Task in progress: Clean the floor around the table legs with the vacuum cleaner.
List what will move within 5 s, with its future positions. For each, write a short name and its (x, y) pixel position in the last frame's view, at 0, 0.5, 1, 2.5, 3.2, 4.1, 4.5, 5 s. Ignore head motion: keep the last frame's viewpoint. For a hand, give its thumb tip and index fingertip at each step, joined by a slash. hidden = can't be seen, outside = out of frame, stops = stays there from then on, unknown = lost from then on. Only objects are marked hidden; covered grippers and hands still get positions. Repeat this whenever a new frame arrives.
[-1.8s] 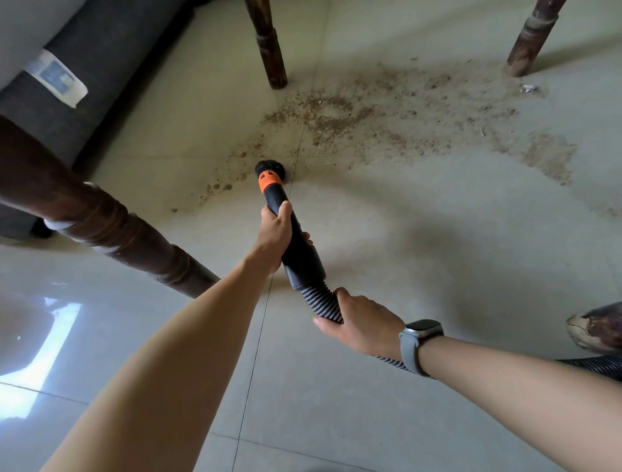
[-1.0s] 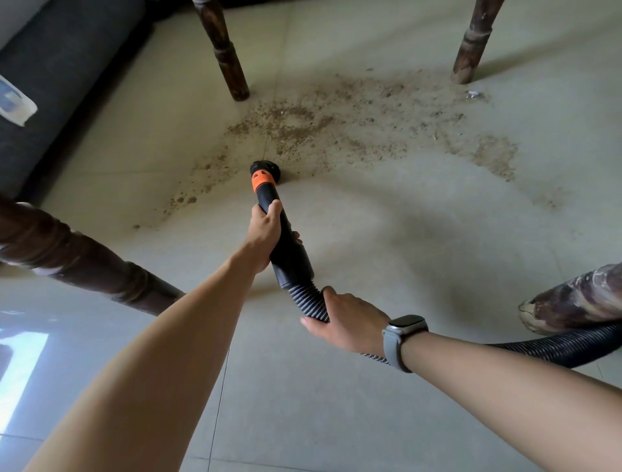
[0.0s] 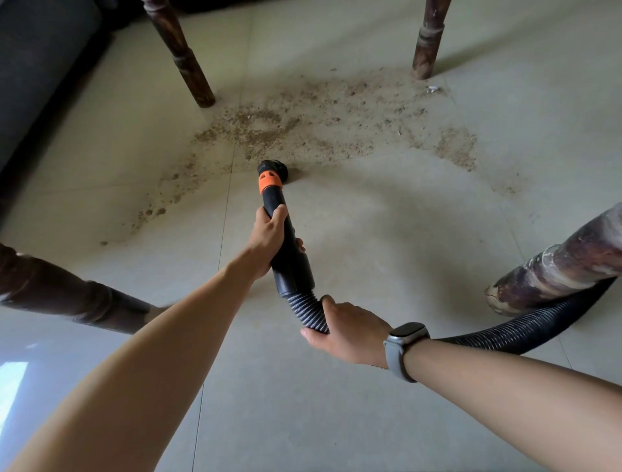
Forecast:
black vacuum hose with orange-trimmed nozzle handle: (287, 248) (311, 247) (335, 246) (378, 256) (380, 248) (404, 235) (404, 237) (428, 235)
left hand: (286, 211)/(284, 213) (312, 208)/(310, 210) (339, 205)/(337, 207) (393, 220)/(390, 218) (391, 265)/(382, 268) (382, 242)/(370, 246) (390, 245)/(375, 244) (398, 252)/(383, 253)
right hand: (302, 328)/(327, 319) (322, 328)/(348, 320) (340, 326)/(366, 321) (398, 306)/(409, 323) (379, 196)/(379, 209) (453, 200)/(454, 215) (463, 208)/(444, 226) (482, 201)/(455, 215)

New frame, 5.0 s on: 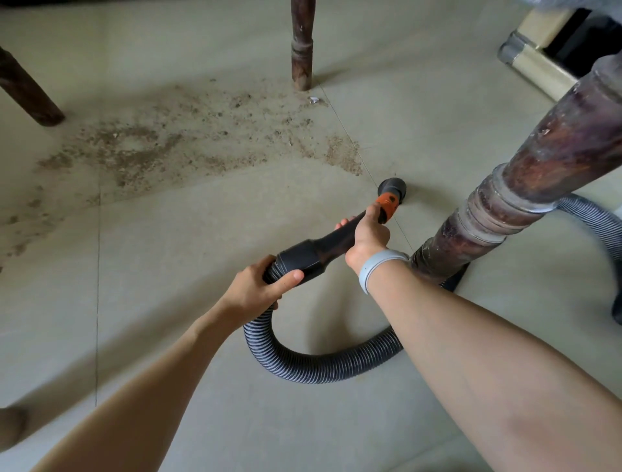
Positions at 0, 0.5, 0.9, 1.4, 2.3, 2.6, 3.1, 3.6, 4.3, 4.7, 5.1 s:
black vacuum hose with orange-trimmed nozzle handle: (328, 246) (329, 236) (342, 224) (320, 249) (317, 230) (308, 227) (278, 253) (221, 295) (251, 294) (287, 315) (276, 302)
left hand: (300, 273)/(289, 273) (303, 254)/(288, 260) (318, 243)/(302, 248) (294, 281)/(280, 285) (300, 261)/(279, 266) (295, 261)/(274, 268) (258, 291)/(255, 306) (185, 319)/(183, 357) (216, 318)/(203, 351) (233, 331)/(222, 365) (229, 343)/(225, 373)
right hand: (369, 206)/(350, 221) (363, 205)/(352, 217) (369, 188)/(357, 204) (339, 209)/(331, 225) (329, 190)/(325, 208) (316, 187)/(312, 206) (279, 206)/(280, 226) (246, 240)/(251, 259) (282, 239)/(270, 260) (321, 266)/(319, 291) (300, 243)/(306, 249)

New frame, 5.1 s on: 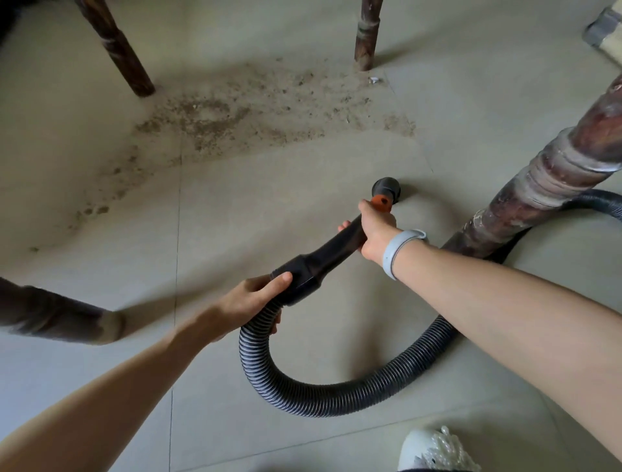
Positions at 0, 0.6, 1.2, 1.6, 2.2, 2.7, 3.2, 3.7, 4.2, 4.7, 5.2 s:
black vacuum hose with orange-trimmed nozzle handle: (332, 252) (250, 326) (300, 298) (289, 339) (330, 271) (349, 227) (386, 196) (390, 188) (400, 163) (388, 187) (389, 170)
left hand: (295, 273)/(286, 302) (272, 370)/(263, 369) (287, 348)/(284, 342) (254, 389)/(257, 382) (323, 306)/(312, 302) (348, 242)/(335, 256) (366, 206)/(355, 224) (374, 210)/(361, 213) (376, 192)/(364, 189) (366, 222)/(357, 216) (367, 198)/(357, 194)
right hand: (357, 205)/(361, 213) (231, 267)/(246, 269) (308, 242)/(313, 246) (319, 292)/(327, 300) (344, 212)/(347, 223) (351, 199)/(356, 207) (394, 172)/(397, 185) (402, 161)/(404, 174) (411, 137)/(412, 152) (394, 160)/(394, 173) (397, 144)/(399, 158)

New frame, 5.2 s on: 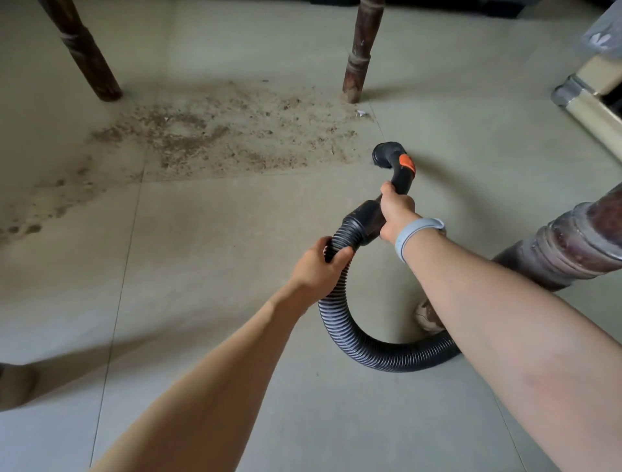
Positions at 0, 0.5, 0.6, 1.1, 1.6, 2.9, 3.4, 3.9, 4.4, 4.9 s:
black vacuum hose with orange-trimmed nozzle handle: (373, 213) (364, 221) (361, 223) (352, 220) (344, 218) (299, 238) (289, 247) (295, 242) (284, 221) (289, 224)
left hand: (349, 245)/(337, 237) (341, 258)/(333, 250) (341, 264)/(330, 255) (332, 262)/(324, 255) (326, 259)/(320, 253) (282, 271)/(282, 278) (276, 282)/(274, 290) (283, 277)/(276, 286) (270, 248)/(270, 261) (278, 255)/(273, 264)
right hand: (383, 186)/(383, 198) (366, 191)/(368, 203) (364, 194)/(367, 206) (352, 192)/(356, 204) (344, 187)/(349, 202) (297, 204)/(303, 215) (281, 210)/(288, 225) (289, 207)/(290, 224) (276, 184)/(285, 199) (283, 191)/(289, 205)

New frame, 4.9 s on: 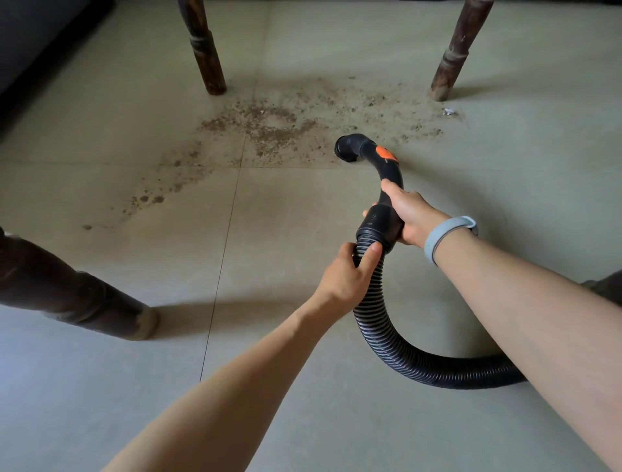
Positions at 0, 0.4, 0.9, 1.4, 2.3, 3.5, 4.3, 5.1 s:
black vacuum hose with orange-trimmed nozzle handle: (384, 214) (390, 230) (376, 215) (364, 200) (351, 231) (322, 203) (303, 233) (283, 205)
left hand: (378, 240)/(367, 250) (387, 263)/(370, 274) (367, 240)/(358, 253) (353, 220)/(345, 237) (343, 261)/(332, 278) (307, 225)/(307, 238) (288, 263)/(288, 274) (265, 228)/(271, 240)
right hand: (379, 183)/(381, 197) (382, 199)/(379, 214) (370, 183)/(372, 197) (361, 170)/(364, 184) (347, 200)/(346, 217) (318, 174)/(326, 187) (298, 204)/(302, 219) (279, 174)/(293, 189)

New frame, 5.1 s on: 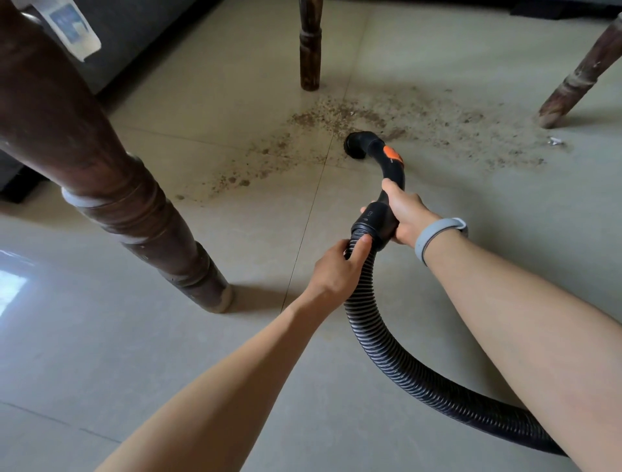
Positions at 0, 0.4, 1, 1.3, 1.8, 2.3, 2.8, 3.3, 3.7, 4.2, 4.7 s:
black vacuum hose with orange-trimmed nozzle handle: (380, 212) (385, 226) (359, 223) (346, 229) (314, 248) (300, 261) (270, 243) (315, 286) (364, 339) hidden hidden
left hand: (366, 233)/(363, 245) (371, 250)/(367, 261) (349, 247)/(347, 262) (334, 256)/(333, 270) (303, 275)/(306, 296) (288, 290)/(286, 312) (261, 265)/(266, 293) (276, 333)/(274, 344) (248, 326)/(258, 334) unknown
right hand: (379, 180)/(386, 196) (381, 196)/(382, 210) (354, 192)/(358, 205) (338, 198)/(343, 211) (300, 215)/(307, 229) (286, 229)/(290, 243) (251, 211)/(260, 222) (293, 287)/(307, 294) (338, 358)/(363, 362) unknown

